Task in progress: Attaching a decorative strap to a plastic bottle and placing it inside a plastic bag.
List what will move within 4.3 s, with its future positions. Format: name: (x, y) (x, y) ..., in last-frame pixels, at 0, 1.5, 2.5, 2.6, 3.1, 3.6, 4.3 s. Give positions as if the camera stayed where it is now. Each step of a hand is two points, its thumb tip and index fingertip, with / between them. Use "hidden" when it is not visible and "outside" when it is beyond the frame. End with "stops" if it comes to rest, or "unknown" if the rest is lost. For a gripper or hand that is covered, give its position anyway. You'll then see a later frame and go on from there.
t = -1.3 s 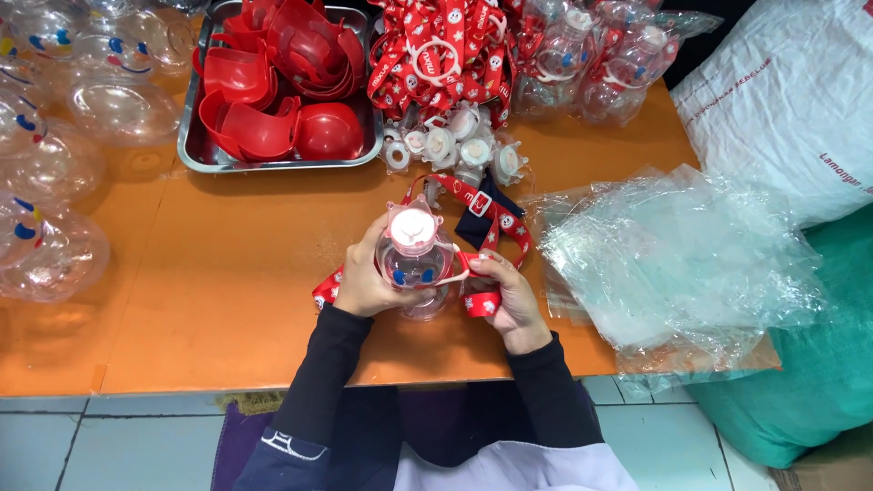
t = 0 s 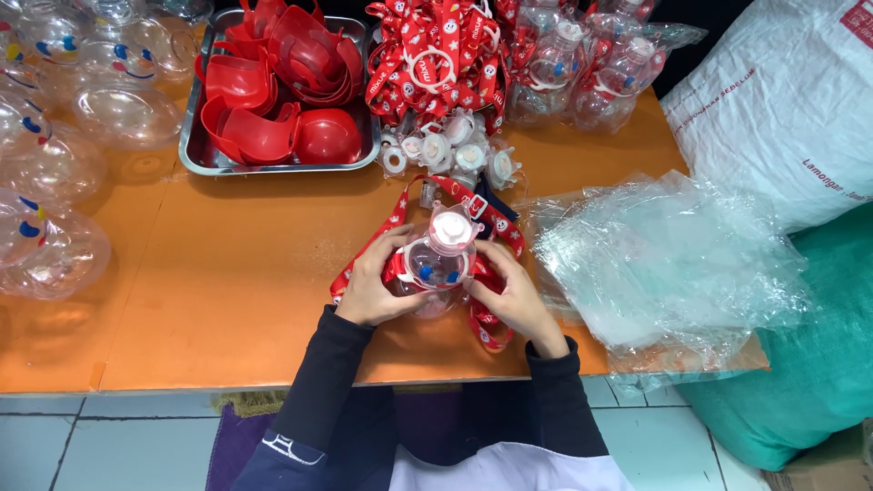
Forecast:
red printed strap with white ring: (471, 259) (471, 267) (460, 248) (454, 245) (428, 239) (418, 240) (413, 244)
left hand: (438, 298)/(417, 241) (437, 304)/(425, 246) (434, 304)/(414, 244) (432, 305)/(409, 243) (391, 261)/(382, 270) (388, 255)/(371, 278) (370, 256)/(360, 274)
right hand: (463, 283)/(463, 245) (466, 249)/(467, 255) (441, 310)/(456, 230) (425, 306)/(454, 226) (418, 307)/(454, 237) stops

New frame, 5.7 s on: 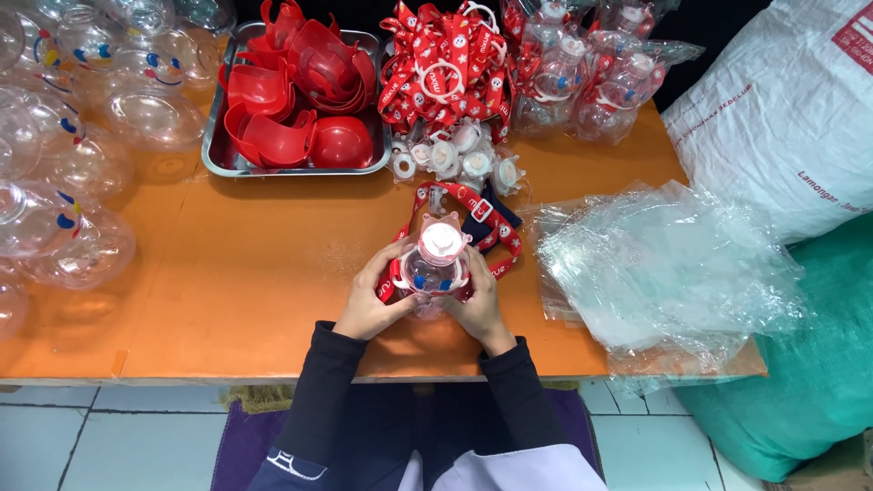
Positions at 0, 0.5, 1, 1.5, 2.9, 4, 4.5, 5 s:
clear snowman-shaped plastic bottle: (434, 270) (440, 266) (444, 210) (393, 182) (350, 187) (368, 188) (363, 188) (349, 190)
red printed strap with white ring: (443, 239) (445, 232) (462, 236) (457, 215) (414, 209) (407, 221) stops
left hand: (426, 299)/(413, 246) (434, 305)/(408, 228) (428, 263)/(422, 208) (391, 244)/(379, 188) (373, 242)/(322, 191) (364, 234)/(324, 175) (359, 231)/(324, 180) (380, 273)/(356, 231)
right hand: (428, 301)/(451, 244) (436, 298)/(466, 247) (518, 224)/(474, 185) (430, 274)/(452, 227) (449, 234)/(448, 227) (550, 233)/(579, 217) (559, 248)/(579, 248) (495, 279)/(480, 269)

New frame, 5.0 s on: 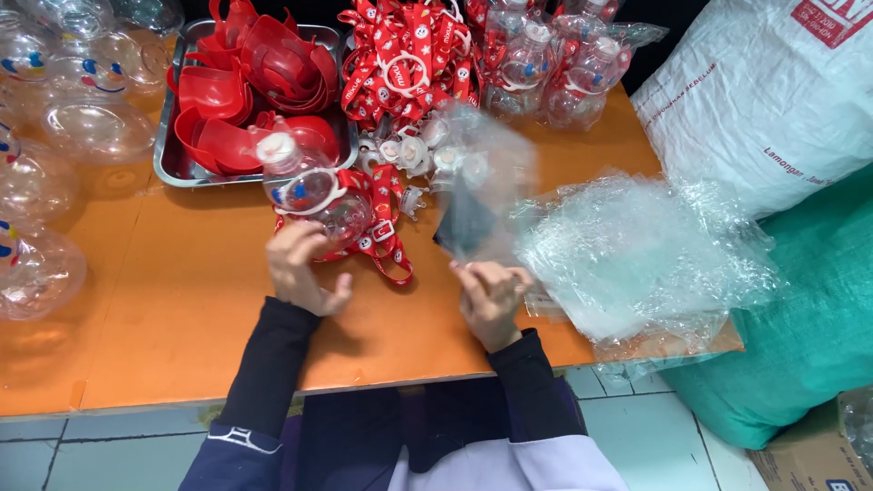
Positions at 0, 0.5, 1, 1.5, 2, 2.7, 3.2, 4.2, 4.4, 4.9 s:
clear snowman-shaped plastic bottle: (312, 195) (243, 218) (285, 195) (332, 186) (324, 193) stops
red printed strap with white ring: (377, 221) (352, 221) (369, 224) (374, 226) (372, 226) stops
clear plastic bag: (484, 184) (458, 213) (460, 211) (460, 211) (463, 211) (462, 212) (456, 224) (417, 282) (416, 284) (408, 297)
clear plastic bag: hidden hidden hidden hidden hidden hidden (465, 218) (585, 145) (568, 215) (580, 248)
left hand: (352, 279)/(323, 238) (315, 218)/(232, 207) (329, 238)/(332, 199) (341, 243)/(366, 220) (343, 247)/(334, 210) (355, 249)/(328, 217) (389, 273)/(387, 260) (346, 291)/(351, 276) (340, 291)/(345, 276) (338, 293)/(323, 269)
right hand: (472, 277)/(456, 268) (432, 287)/(428, 284) (435, 285)/(429, 282) (436, 283)/(431, 282) (444, 279)/(437, 276) (441, 281)/(437, 281) (411, 311)/(418, 309) (654, 231)/(625, 202) (529, 258)/(511, 254) (499, 254)/(527, 232)

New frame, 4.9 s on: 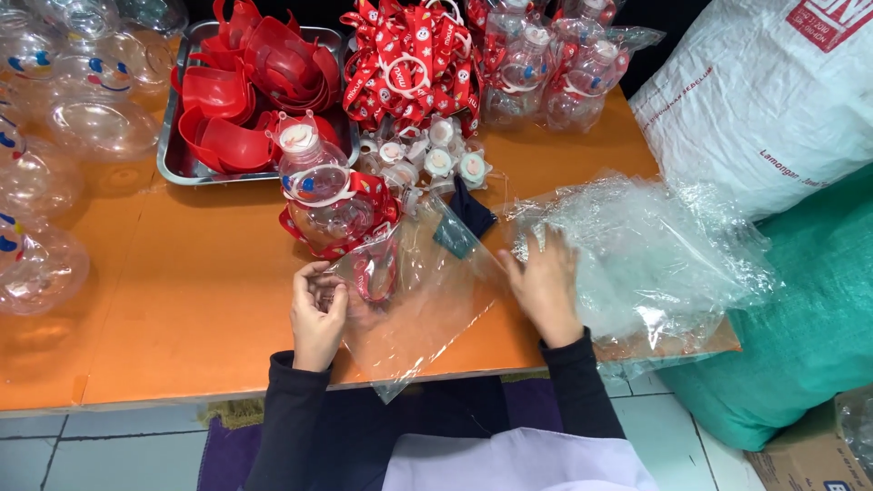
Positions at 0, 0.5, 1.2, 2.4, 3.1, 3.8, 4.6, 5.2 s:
clear snowman-shaped plastic bottle: (321, 192) (321, 192) (321, 192) (318, 189) (611, 122) (489, 227) (429, 264) (387, 232)
red printed strap with white ring: (370, 224) (370, 224) (370, 224) (350, 241) (503, 221) (486, 280) (433, 302) (424, 292)
clear plastic bag: (409, 293) (384, 302) (361, 312) (346, 320) (327, 315) (289, 285) (284, 280) (284, 280)
left hand: (340, 288)/(326, 265) (327, 288)/(286, 256) (386, 344)/(367, 296) (407, 335)/(377, 285) (385, 324)/(338, 269) (404, 304)/(358, 230) (349, 281)/(391, 236) (327, 277)/(354, 229)
right hand: (500, 251)/(527, 230) (437, 286)/(453, 272) (464, 282)/(464, 292) (299, 207)/(361, 106) (658, 120)/(652, 106) (537, 223)/(527, 200) (530, 212)/(420, 195) (449, 250)/(419, 237)

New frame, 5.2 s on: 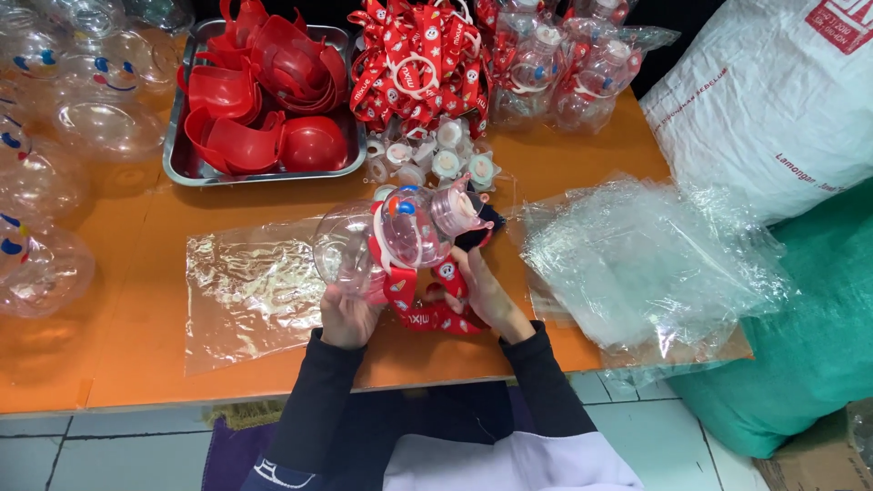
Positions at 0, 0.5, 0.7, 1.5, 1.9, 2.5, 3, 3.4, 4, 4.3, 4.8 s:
clear snowman-shaped plastic bottle: (393, 239) (358, 229) (368, 231) (414, 246) (429, 260) (434, 265) (387, 236) (399, 247) (428, 262) (425, 264) (411, 247)
red printed strap with white ring: (430, 300) (421, 270) (447, 278) (466, 280) (463, 279) (463, 287) (439, 268) (435, 280) (451, 284) (441, 291) (430, 276)
left hand: (332, 287)/(360, 237) (294, 285)/(343, 230) (315, 284)/(339, 234) (358, 286)/(360, 232) (382, 298)/(383, 231) (381, 291)/(395, 243) (328, 278)/(369, 240) (324, 280)/(383, 247) (366, 282)/(398, 253) (355, 292)/(391, 259) (357, 285)/(381, 245)
right hand: (456, 259)/(425, 245) (437, 304)/(433, 302) (460, 281)/(456, 249) (483, 254)/(468, 253) (493, 252)/(481, 252) (475, 243)/(468, 250) (449, 240)/(452, 257) (449, 263)/(444, 259) (478, 248)/(463, 232) (469, 258)/(465, 241) (458, 240)/(433, 241)

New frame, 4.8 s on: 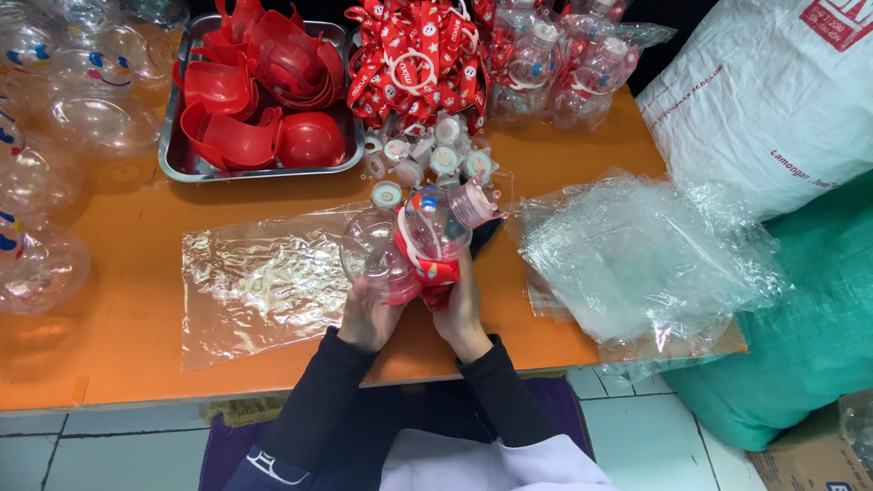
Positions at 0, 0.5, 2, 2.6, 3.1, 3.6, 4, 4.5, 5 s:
clear snowman-shaped plastic bottle: (412, 243) (458, 272) (461, 248) (467, 242) (447, 260) (447, 259) (453, 256) (452, 253) (451, 262)
red printed strap with white ring: (431, 271) (483, 280) (494, 278) (504, 278) (480, 277) (474, 276) (478, 273) (475, 268) (468, 271)
clear plastic bag: (286, 285) (286, 285) (291, 285) (308, 279) (303, 282) (315, 273) (322, 264) (328, 254) (324, 250)
left hand: (358, 280)/(382, 241) (440, 335)/(414, 241) (379, 268)/(362, 254) (395, 282)/(392, 278) (378, 270)/(376, 270) (381, 268)/(380, 264) (403, 270)/(400, 262) (389, 241)/(389, 219) (392, 250)/(415, 214)
right hand: (459, 234)/(434, 236) (537, 226)/(482, 228) (528, 250)/(507, 236) (537, 244)/(511, 230) (513, 256)/(496, 246) (507, 256)/(495, 243) (508, 256)/(502, 243) (504, 258)/(505, 234) (501, 267)/(498, 238)

